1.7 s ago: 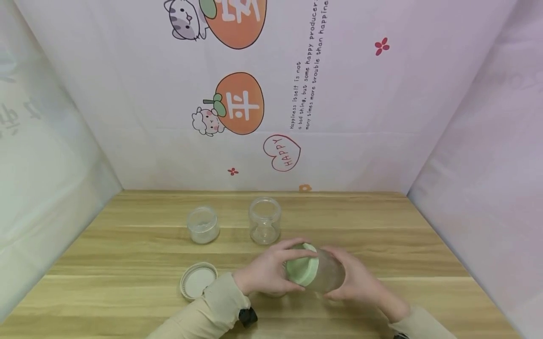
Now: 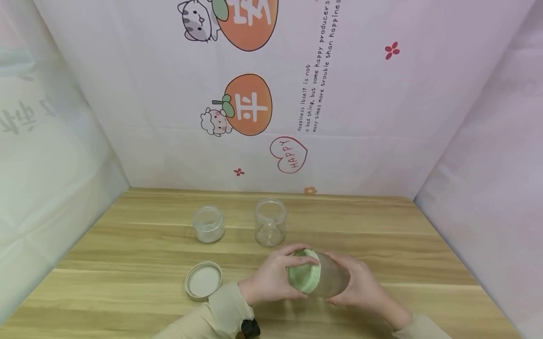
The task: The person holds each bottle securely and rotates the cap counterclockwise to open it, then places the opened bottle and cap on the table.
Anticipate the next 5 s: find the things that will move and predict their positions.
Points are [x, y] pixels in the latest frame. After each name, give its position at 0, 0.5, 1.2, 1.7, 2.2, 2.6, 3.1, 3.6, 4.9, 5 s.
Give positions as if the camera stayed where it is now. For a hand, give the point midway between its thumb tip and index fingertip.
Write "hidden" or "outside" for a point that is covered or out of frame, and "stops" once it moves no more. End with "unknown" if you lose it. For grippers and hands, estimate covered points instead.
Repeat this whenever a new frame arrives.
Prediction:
green jar lid: [305, 270] [306, 265] [309, 259] [312, 257] [306, 256] [306, 262] [303, 264] [302, 267] stops
left hand: [319, 282] [325, 276] [327, 262] [327, 255] [324, 253] [321, 274] [310, 274] [312, 277] [314, 267] [314, 265]

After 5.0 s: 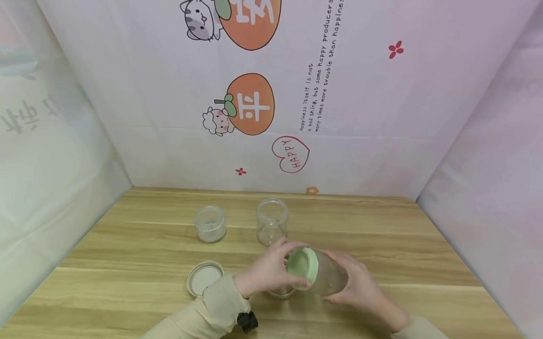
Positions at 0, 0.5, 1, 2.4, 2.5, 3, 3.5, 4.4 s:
left hand: [315, 266] [314, 263] [312, 259] [308, 280] [308, 279] [310, 276] [311, 267] [312, 267]

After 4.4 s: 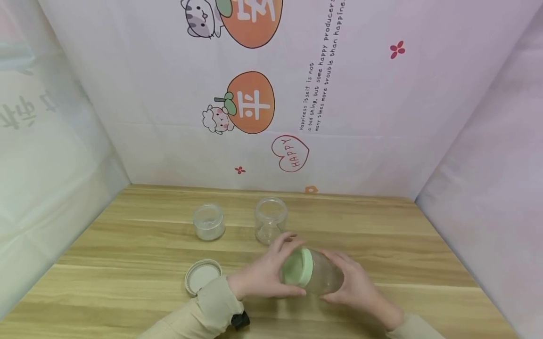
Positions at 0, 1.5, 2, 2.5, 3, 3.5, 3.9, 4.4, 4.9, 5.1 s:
left hand: [312, 267] [312, 272] [312, 265] [312, 281] [308, 278] [310, 274] [311, 270] [312, 263] [314, 277] [311, 282]

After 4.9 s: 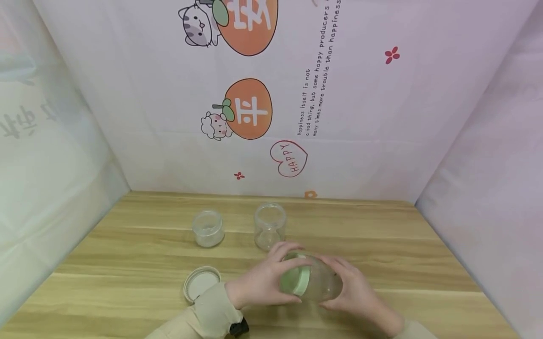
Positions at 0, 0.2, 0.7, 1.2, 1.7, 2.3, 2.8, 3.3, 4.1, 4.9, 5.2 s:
large clear jar: [322, 279] [321, 279] [321, 278] [319, 277] [319, 275] [326, 270] [355, 256] [395, 242] [403, 243] [395, 245] [395, 246]
green jar lid: [295, 275] [295, 276] [295, 274] [292, 271] [291, 269] [288, 264] [306, 266] [340, 274] [356, 276] [354, 282] [354, 285]
left hand: [312, 283] [310, 287] [310, 283] [310, 273] [309, 270] [302, 258] [318, 264] [351, 270] [366, 273] [363, 278] [361, 280]
right hand: [324, 280] [323, 280] [323, 279] [324, 280] [325, 278] [332, 274] [363, 260] [401, 249] [409, 245] [405, 251] [404, 253]

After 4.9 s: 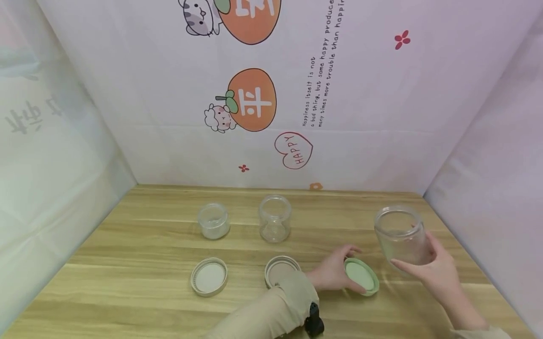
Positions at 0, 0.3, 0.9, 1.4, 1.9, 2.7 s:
large clear jar: [403, 238] [403, 240] [402, 236] [385, 228] [364, 221] [343, 217]
left hand: [369, 272] [367, 273] [364, 270] [346, 254] [313, 248] [261, 238]
right hand: [413, 245] [412, 247] [407, 236] [390, 225] [370, 215] [347, 213]

